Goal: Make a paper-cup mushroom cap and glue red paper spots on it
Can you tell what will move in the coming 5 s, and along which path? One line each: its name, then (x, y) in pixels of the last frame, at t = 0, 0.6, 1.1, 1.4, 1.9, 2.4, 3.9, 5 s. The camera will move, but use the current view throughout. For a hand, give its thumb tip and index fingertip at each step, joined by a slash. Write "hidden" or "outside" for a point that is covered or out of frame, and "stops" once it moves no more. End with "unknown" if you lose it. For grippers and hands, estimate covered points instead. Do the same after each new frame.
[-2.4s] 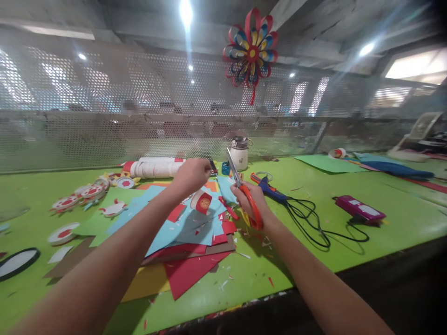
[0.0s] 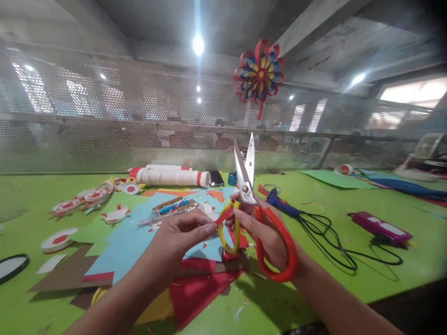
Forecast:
red-handled scissors: (251, 207) (237, 216) (231, 222) (222, 233) (221, 237) (220, 236) (221, 238) (224, 235)
red paper strip: (223, 217) (206, 217) (191, 217) (187, 214) (188, 219) (185, 222) (181, 226) (184, 222)
left hand: (217, 227)/(214, 236) (228, 240)/(224, 248) (199, 206)/(198, 204) (194, 203)/(195, 201) (197, 205)/(197, 203) (197, 207)/(196, 205) (196, 208)/(194, 207) (193, 204)/(192, 209)
right hand: (238, 213)/(231, 205) (226, 232)/(223, 216) (223, 224)/(219, 233) (217, 245)/(207, 237) (214, 250)/(205, 238) (214, 250)/(204, 237) (213, 251)/(204, 238) (219, 246)/(211, 241)

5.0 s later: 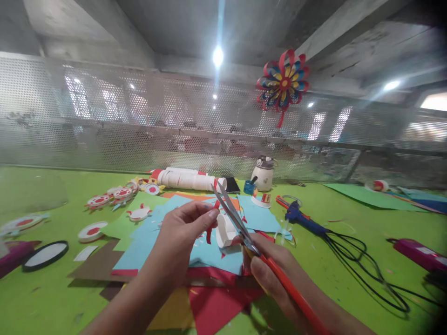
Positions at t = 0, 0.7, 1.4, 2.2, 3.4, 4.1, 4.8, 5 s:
red-handled scissors: (251, 248) (251, 254) (248, 254) (249, 256) (249, 239) (250, 236) (250, 239) (250, 231)
white cup base with red spot: (92, 232) (92, 232) (92, 232) (92, 232) (92, 232) (86, 219) (80, 207) (139, 220)
left hand: (220, 211)/(218, 216) (215, 209)/(214, 216) (216, 209)/(213, 216) (216, 209)/(213, 217) (209, 204)/(206, 207) unknown
right hand: (249, 260)/(235, 252) (239, 275)/(229, 250) (239, 272)/(228, 250) (240, 272)/(228, 253) (236, 240)/(238, 233) (238, 240)/(237, 233) (236, 243)/(235, 233) (240, 237)/(240, 233)

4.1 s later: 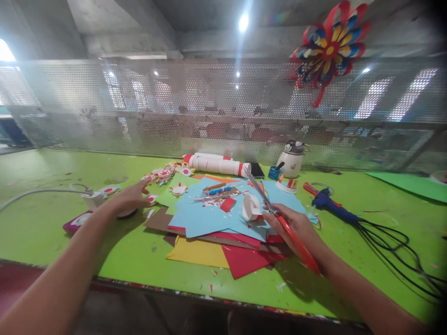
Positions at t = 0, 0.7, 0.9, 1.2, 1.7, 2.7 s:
red-handled scissors: (275, 213) (275, 215) (276, 209) (277, 208) (255, 181) (352, 268)
cut red-and-white paper cup: (252, 207) (252, 207) (252, 207) (252, 208) (246, 190) (254, 187)
white cup base with red spot: (148, 190) (143, 181) (185, 193) (230, 226) (254, 231) (259, 219)
right hand: (264, 214)/(262, 210) (263, 217)/(261, 210) (267, 212)/(266, 211) (259, 204)/(266, 199) (247, 177)/(251, 175) (332, 271)/(325, 273)

